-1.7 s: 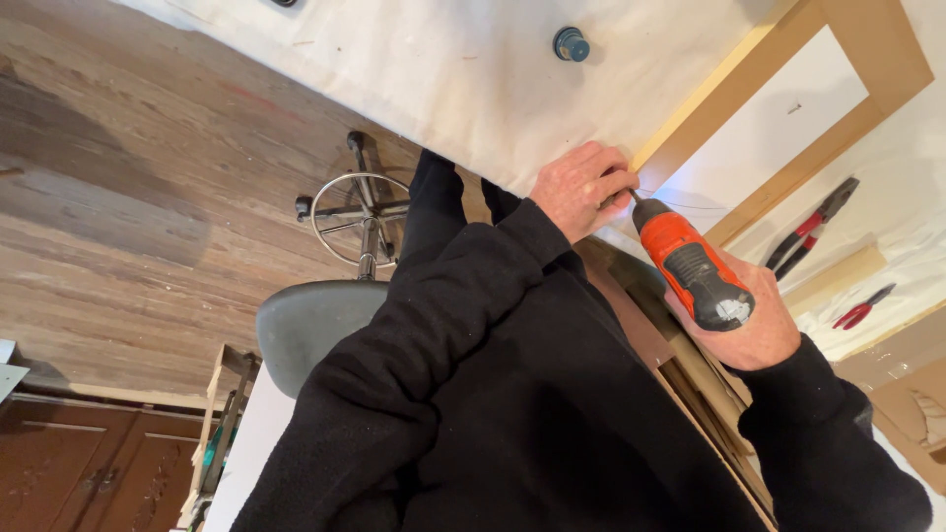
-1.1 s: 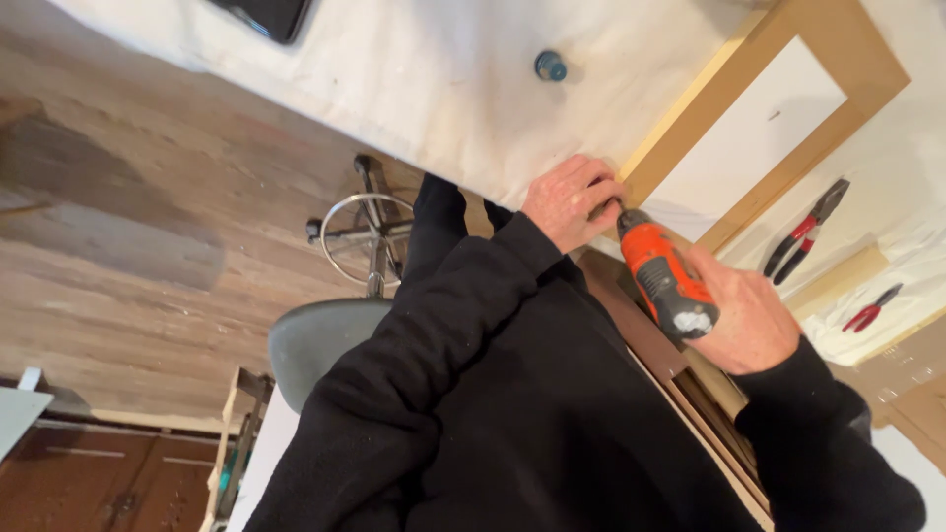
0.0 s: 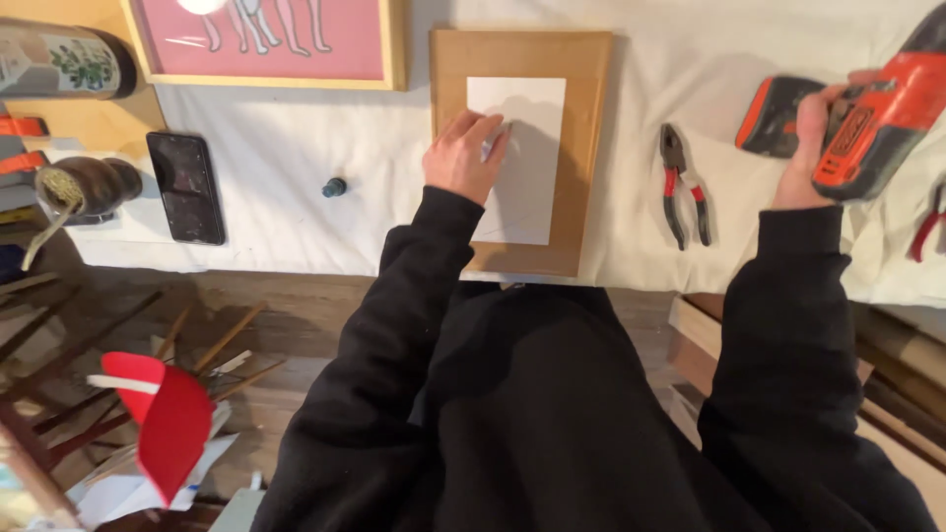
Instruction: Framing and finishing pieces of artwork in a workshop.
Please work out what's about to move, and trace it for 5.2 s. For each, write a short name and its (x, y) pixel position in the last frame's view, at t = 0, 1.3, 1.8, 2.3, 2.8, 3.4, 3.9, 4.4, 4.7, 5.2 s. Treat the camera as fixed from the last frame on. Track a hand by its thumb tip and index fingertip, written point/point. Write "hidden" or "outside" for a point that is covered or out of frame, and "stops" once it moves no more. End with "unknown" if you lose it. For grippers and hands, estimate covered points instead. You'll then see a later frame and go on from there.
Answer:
orange and black cordless drill: (865, 121) (774, 136) stops
thin hanging wire: hidden (511, 223) (476, 241) (483, 250) (479, 244) stops
left hand: (501, 134)/(497, 121) (567, 265)/(573, 239) (572, 237)/(574, 229) (568, 253)/(572, 244) (567, 252)/(570, 240) (569, 250)/(574, 239) (566, 250)/(569, 242) (568, 251)/(570, 241) stops
right hand: (810, 106)/(852, 84) (593, 260)/(588, 254) (599, 258)/(600, 247) (586, 264)/(585, 252) (586, 261)/(585, 250) (583, 251)/(587, 245) (582, 248)/(588, 246) (585, 249)/(588, 246) (586, 252)/(583, 242) (648, 241)/(663, 230)

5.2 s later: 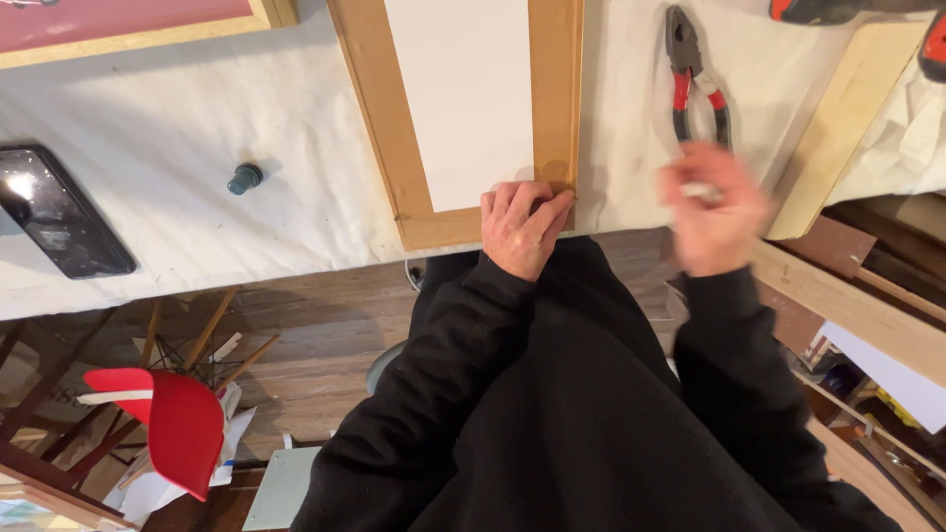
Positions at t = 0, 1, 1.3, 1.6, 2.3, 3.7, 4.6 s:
orange and black cordless drill: (872, 15) (636, 315) (626, 298) (625, 294) (605, 283) (590, 262) (579, 257)
right hand: (665, 179)/(682, 162) (626, 324)/(632, 288) (618, 311)/(624, 276) (616, 308)/(624, 275) (619, 310)/(618, 263) (627, 316)/(635, 260) (616, 306)/(626, 268)

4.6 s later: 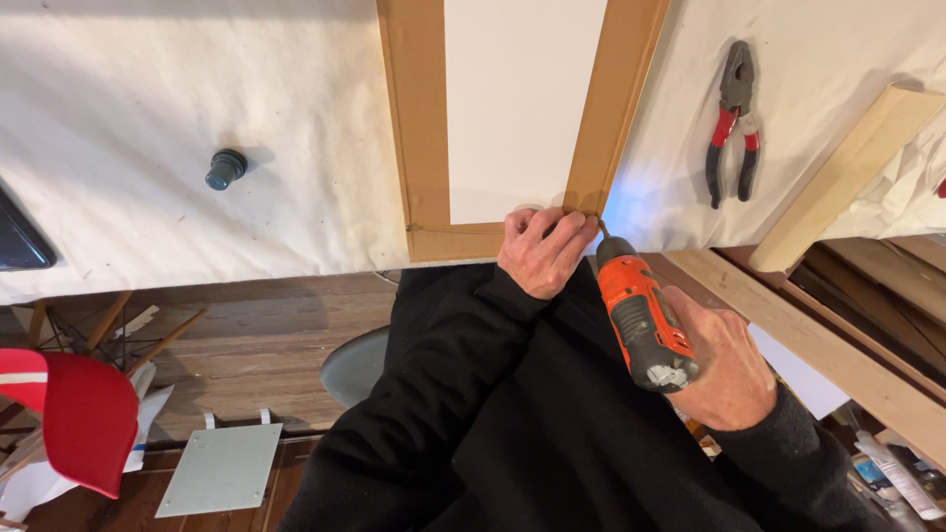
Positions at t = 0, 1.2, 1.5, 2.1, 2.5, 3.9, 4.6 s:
orange and black cordless drill: (641, 316) (642, 312) (644, 311) (645, 316) (576, 392) (408, 351) (416, 335)
thin hanging wire: (467, 231) (466, 234) (469, 233) (469, 234) (521, 231) stops
left hand: (584, 237)/(595, 216) (578, 239)/(587, 215) (580, 242)/(589, 217) (575, 242)/(587, 217) (425, 253)/(390, 237) (406, 248)/(359, 222) (401, 245)/(343, 220)
right hand: (643, 348)/(652, 308) (654, 339)/(664, 292) (653, 341)/(661, 290) (650, 336)/(664, 293) (597, 406)/(587, 343) (472, 371)/(458, 315) (474, 352)/(463, 290)

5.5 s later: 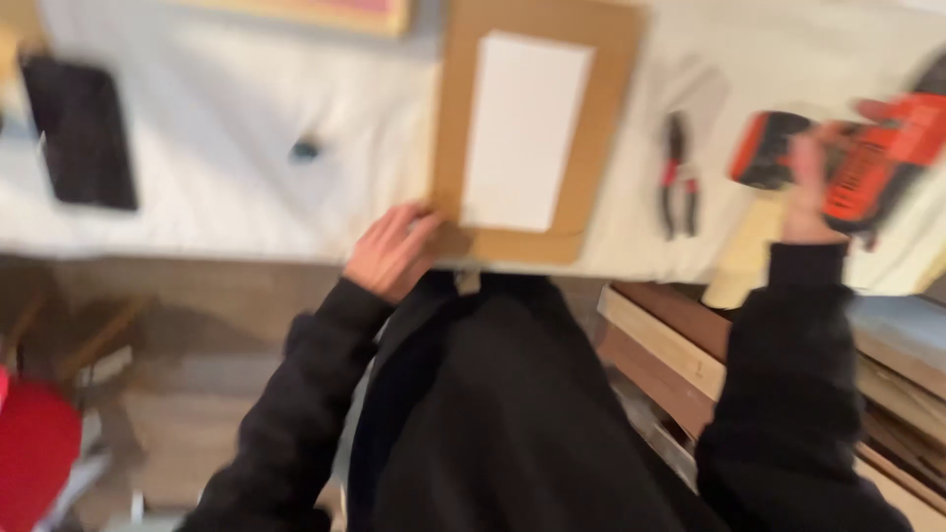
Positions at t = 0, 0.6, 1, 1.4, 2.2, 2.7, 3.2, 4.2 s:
orange and black cordless drill: (860, 160) (790, 98) (801, 99) stops
small teal stamp: (306, 149) (306, 149) (306, 149) (306, 149) (306, 149) (343, 191) (518, 272) (501, 218)
small stamp cap: hidden hidden hidden hidden hidden hidden (458, 294) (416, 292)
left hand: (424, 253)/(437, 211) (430, 248)/(438, 211) (424, 251)/(436, 214) (416, 244)/(431, 213) (406, 245)/(415, 212) (353, 211)/(342, 187) (464, 311)/(460, 281) (423, 305)/(415, 278)
right hand: (801, 153)/(873, 117) (799, 96)/(793, 81) (607, 272)/(626, 224) (564, 264)/(570, 229) (558, 267)/(568, 230) (467, 305)/(474, 278) (528, 280)/(522, 263) (500, 229)/(504, 215)

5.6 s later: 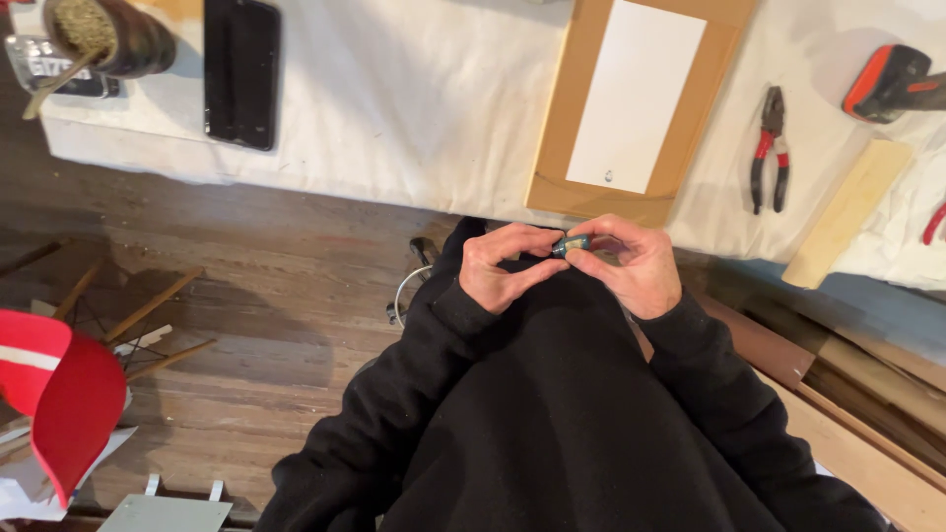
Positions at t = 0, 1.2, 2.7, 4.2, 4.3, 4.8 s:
wooden picture frame with red and yellow artwork: (637, 98) (639, 97) outside outside outside outside
small teal stamp: (576, 242) (440, 83) hidden hidden hidden hidden
left hand: (558, 265)/(556, 235) (591, 129)/(551, 94) outside outside outside outside
right hand: (573, 258)/(572, 235) (673, 154)/(708, 129) outside outside outside outside

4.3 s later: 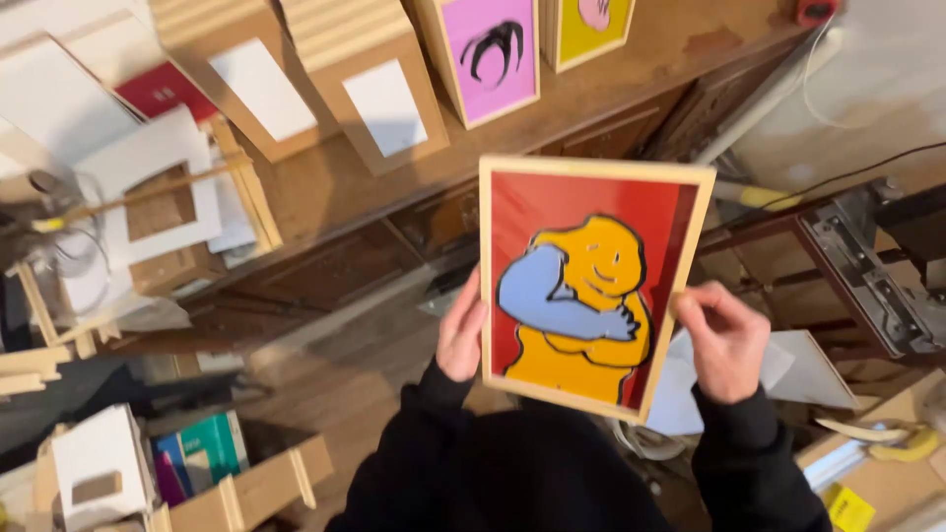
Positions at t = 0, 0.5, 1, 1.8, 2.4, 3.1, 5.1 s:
wooden picture frame with red and yellow artwork: (584, 285) (777, 284) (726, 67) outside outside outside hidden
left hand: (483, 301)/(480, 263) (665, 265)/(681, 268) (746, 83)/(737, 24) outside outside (614, 8)/(564, 1) outside
right hand: (689, 303)/(681, 299) (671, 233)/(659, 232) (682, 115)/(679, 113) outside outside outside unknown

